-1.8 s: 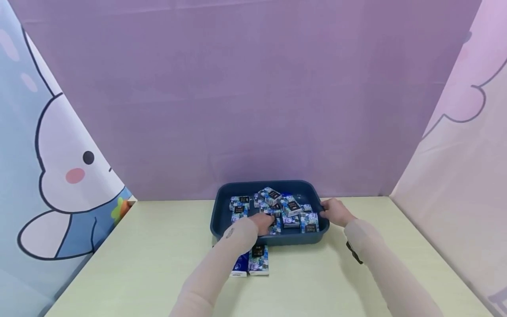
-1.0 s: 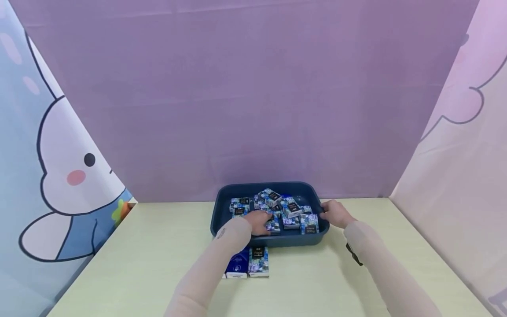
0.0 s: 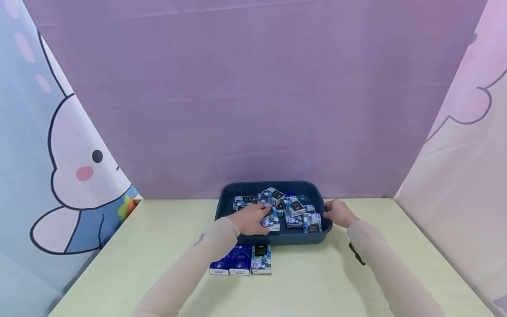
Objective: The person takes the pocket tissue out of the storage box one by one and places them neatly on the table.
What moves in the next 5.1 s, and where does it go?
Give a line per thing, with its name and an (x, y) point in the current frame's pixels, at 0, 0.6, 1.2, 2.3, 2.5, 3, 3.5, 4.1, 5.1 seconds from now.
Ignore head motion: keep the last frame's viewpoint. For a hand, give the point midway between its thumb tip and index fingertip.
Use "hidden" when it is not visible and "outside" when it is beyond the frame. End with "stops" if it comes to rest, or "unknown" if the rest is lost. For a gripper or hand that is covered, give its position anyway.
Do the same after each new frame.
blue floral tissue pack: (271, 219) (282, 243) (289, 268) (283, 262) (282, 259) stops
left hand: (269, 219) (282, 242) (291, 269) (281, 264) (280, 262) (279, 262) (299, 238) (305, 229) (313, 217)

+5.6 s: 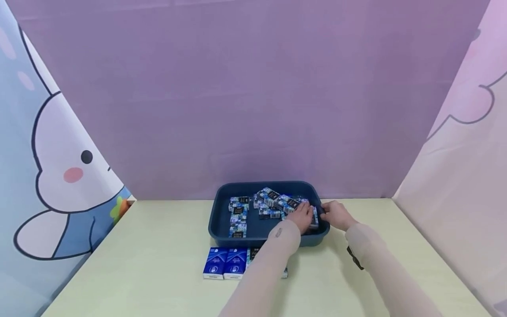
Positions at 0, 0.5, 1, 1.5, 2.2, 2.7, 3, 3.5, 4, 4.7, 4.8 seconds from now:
blue floral tissue pack: (312, 218) (312, 219) (311, 218) (308, 220) (313, 238) (312, 269) (308, 267) (305, 265) (302, 264) stops
left hand: (310, 216) (310, 219) (311, 218) (307, 220) (312, 240) (311, 271) (308, 270) (304, 268) (302, 266) (296, 262) (296, 262)

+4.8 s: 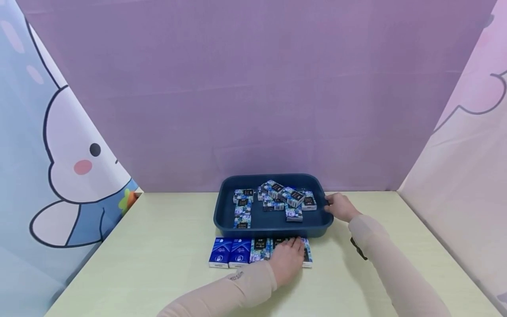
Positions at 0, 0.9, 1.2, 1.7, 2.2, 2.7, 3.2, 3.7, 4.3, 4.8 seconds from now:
blue floral tissue pack: (242, 222) (242, 222) (242, 222) (244, 222) (244, 222) (244, 222) (244, 222) (245, 221) (250, 215) (269, 212)
left hand: (300, 253) (265, 207) (240, 219) (238, 223) (239, 222) (242, 223) (243, 222) (246, 222) (251, 216) (270, 212)

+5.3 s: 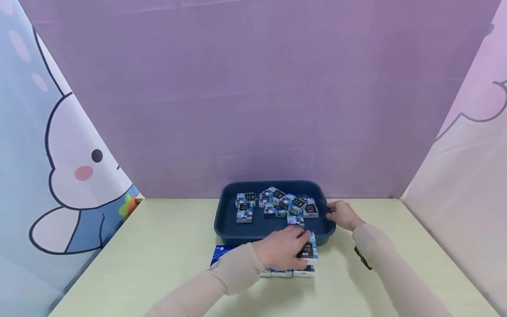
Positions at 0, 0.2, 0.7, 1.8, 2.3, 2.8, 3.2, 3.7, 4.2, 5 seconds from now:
blue floral tissue pack: (307, 247) (317, 258) (328, 260) (327, 263) (326, 260) stops
left hand: (308, 249) (318, 257) (329, 261) (327, 266) (319, 261) (321, 257) (322, 268) (278, 239) (249, 207) (244, 218)

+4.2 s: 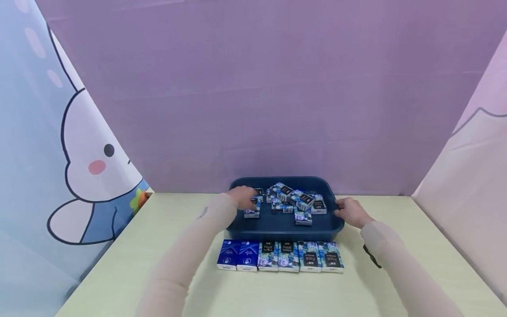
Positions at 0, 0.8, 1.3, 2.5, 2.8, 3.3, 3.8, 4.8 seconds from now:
blue floral tissue pack: (252, 210) (252, 208) (253, 209) (255, 211) (255, 211) (257, 209) (252, 201) (233, 233)
left hand: (256, 202) (252, 213) (251, 214) (254, 211) (253, 211) (256, 209) (251, 200) (231, 233)

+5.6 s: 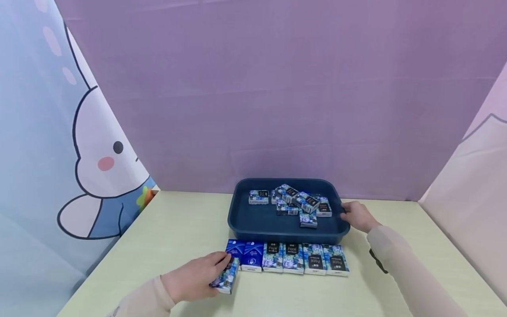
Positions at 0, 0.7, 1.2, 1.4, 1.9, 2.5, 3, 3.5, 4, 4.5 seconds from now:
blue floral tissue pack: (226, 275) (224, 291) (225, 286) (226, 284) (229, 282) (229, 281) (230, 282) (227, 282) (227, 282) hidden
left hand: (225, 277) (223, 293) (222, 290) (221, 289) (224, 286) (226, 287) (226, 286) (241, 238) (257, 198) (261, 202)

